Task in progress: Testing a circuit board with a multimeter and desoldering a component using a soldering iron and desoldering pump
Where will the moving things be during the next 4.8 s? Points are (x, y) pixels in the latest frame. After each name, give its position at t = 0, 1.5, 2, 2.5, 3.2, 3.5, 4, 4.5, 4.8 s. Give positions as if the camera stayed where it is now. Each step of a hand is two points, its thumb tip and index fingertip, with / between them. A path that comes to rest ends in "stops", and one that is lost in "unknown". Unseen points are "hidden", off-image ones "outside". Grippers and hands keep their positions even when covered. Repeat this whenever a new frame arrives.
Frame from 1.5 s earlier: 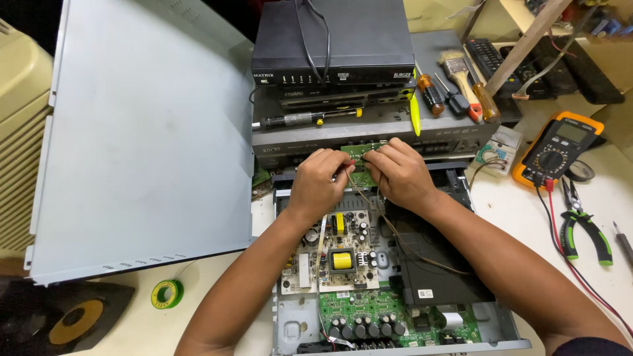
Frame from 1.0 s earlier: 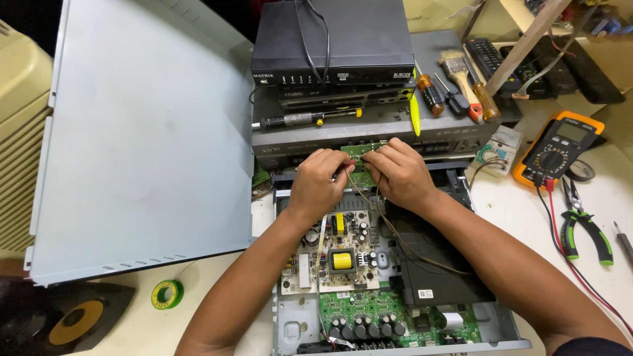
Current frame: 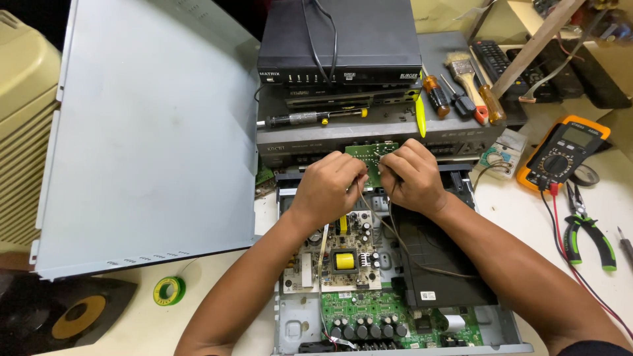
red multimeter probe with lead: (574, 269) (574, 269) (574, 269) (583, 257) (533, 295) (509, 308) (474, 327) (380, 245) (379, 246)
black multimeter probe with lead: (566, 259) (566, 259) (566, 259) (577, 252) (536, 304) (502, 313) (455, 325) (384, 234) (387, 232)
brown test wire pair: (398, 237) (539, 256) stops
left hand: (363, 174)/(361, 175) outside outside outside/(443, 344) outside unknown

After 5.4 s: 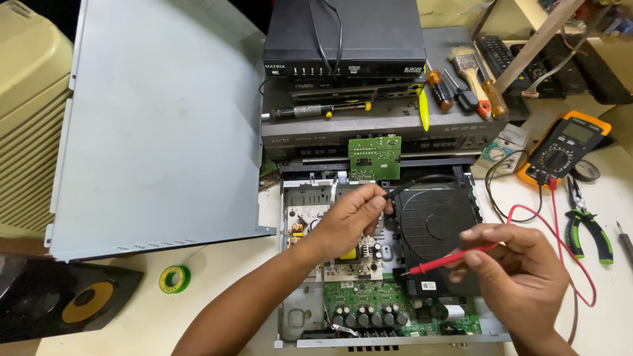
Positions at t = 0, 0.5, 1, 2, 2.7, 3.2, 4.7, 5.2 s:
red multimeter probe with lead: (437, 263) (452, 232) (443, 227) (440, 227) (430, 237) (429, 240) (475, 206) (449, 236)
black multimeter probe with lead: (388, 197) (372, 211) (366, 209) (372, 212) (373, 231) (374, 232) (406, 245) (384, 214)
left hand: (383, 201)/(391, 208) (388, 238)/(385, 225) (399, 232)/(368, 224) (397, 231)/(372, 229) (412, 243)/(376, 245) (414, 247)/(375, 248) (411, 247)/(390, 268) (401, 228)/(396, 230)
right hand: (470, 259)/(486, 241) (491, 232)/(493, 221) (489, 230)/(487, 222) (481, 226)/(479, 222) (444, 237)/(440, 232) (439, 237)/(436, 234) (440, 229)/(430, 226) (465, 237)/(469, 214)

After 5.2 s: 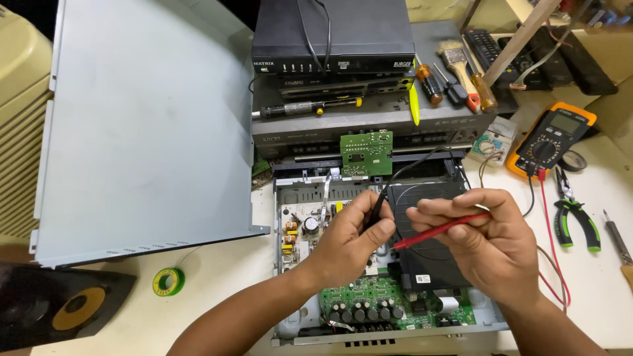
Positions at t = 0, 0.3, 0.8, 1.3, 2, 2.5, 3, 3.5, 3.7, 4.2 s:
red multimeter probe with lead: (438, 230) (440, 231) (409, 213) (400, 224) (400, 226) (402, 228) (402, 229) (407, 222) (415, 227) (446, 199)
black multimeter probe with lead: (375, 211) (372, 215) (345, 208) (343, 209) (343, 211) (346, 212) (347, 213) (342, 211) (352, 215) (347, 169)
left hand: (393, 224)/(388, 226) (401, 235)/(378, 227) (384, 215)/(352, 221) (389, 220)/(356, 222) (391, 221)/(354, 226) (394, 225)/(358, 231) (395, 226)/(359, 230) (391, 226)/(356, 225) (399, 233)/(363, 231) (351, 174)/(342, 190)
right hand: (456, 230)/(459, 208) (447, 235)/(468, 220) (438, 226)/(424, 211) (418, 245)/(425, 250) (419, 246)/(428, 252) (416, 249)/(424, 251) (417, 248)/(424, 252) (417, 277)/(416, 267) (464, 224)/(431, 208) (475, 204)/(474, 196)

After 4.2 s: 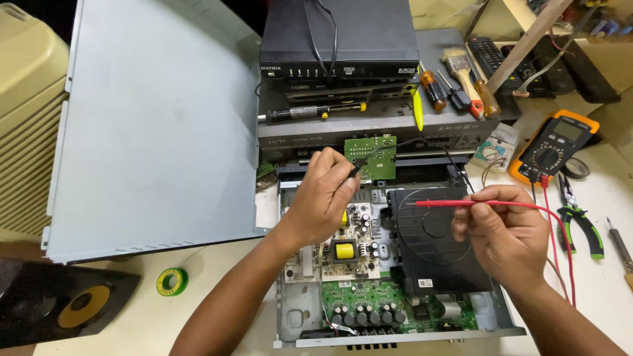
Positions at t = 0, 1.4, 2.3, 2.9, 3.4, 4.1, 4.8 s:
red multimeter probe with lead: (448, 204) (388, 148) (392, 156) (391, 157) stops
black multimeter probe with lead: (351, 173) (325, 156) (327, 159) (338, 165) (339, 167) (339, 167) (335, 163)
left hand: (355, 177)/(346, 193) (330, 153)/(336, 148) (332, 158)/(339, 152) (343, 165)/(351, 157) (344, 167)/(354, 157) (345, 166)/(354, 157) (339, 162)/(347, 153)
right hand: (477, 210)/(477, 201) (384, 152)/(381, 147) (388, 157)/(382, 153) stops

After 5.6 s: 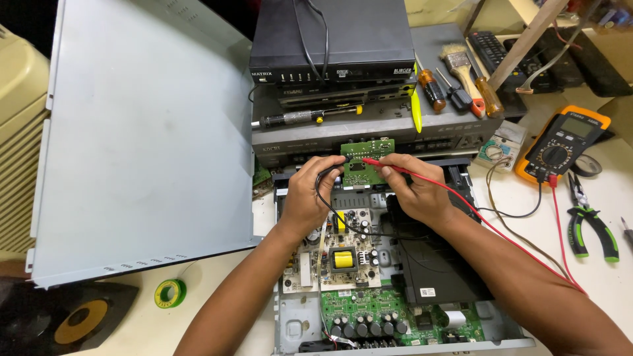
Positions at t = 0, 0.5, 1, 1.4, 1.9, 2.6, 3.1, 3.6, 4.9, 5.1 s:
right hand: (385, 165)/(378, 162) (384, 167)/(377, 162) (384, 167)/(377, 162) (381, 168)/(374, 165) (381, 168)/(375, 164) (380, 167)/(374, 164) (381, 169)/(375, 166) (377, 171)/(370, 166) (395, 168)/(375, 161) (410, 165)/(381, 158)

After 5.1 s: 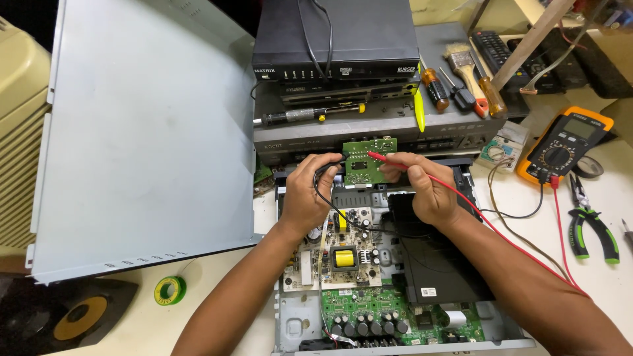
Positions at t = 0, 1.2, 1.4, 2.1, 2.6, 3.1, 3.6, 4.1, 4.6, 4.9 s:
black multimeter probe with lead: (328, 165) (336, 168) (336, 168) (336, 167) (337, 168) stops
left hand: (333, 164)/(341, 157) (340, 169)/(349, 158) (340, 169)/(350, 158) (340, 168)/(349, 157) (341, 169)/(351, 159) stops
right hand: (412, 165)/(383, 157) (400, 160)/(389, 160) (399, 159)/(389, 159) (391, 161)/(389, 158) (393, 161)/(392, 161) (397, 160)/(394, 160) stops

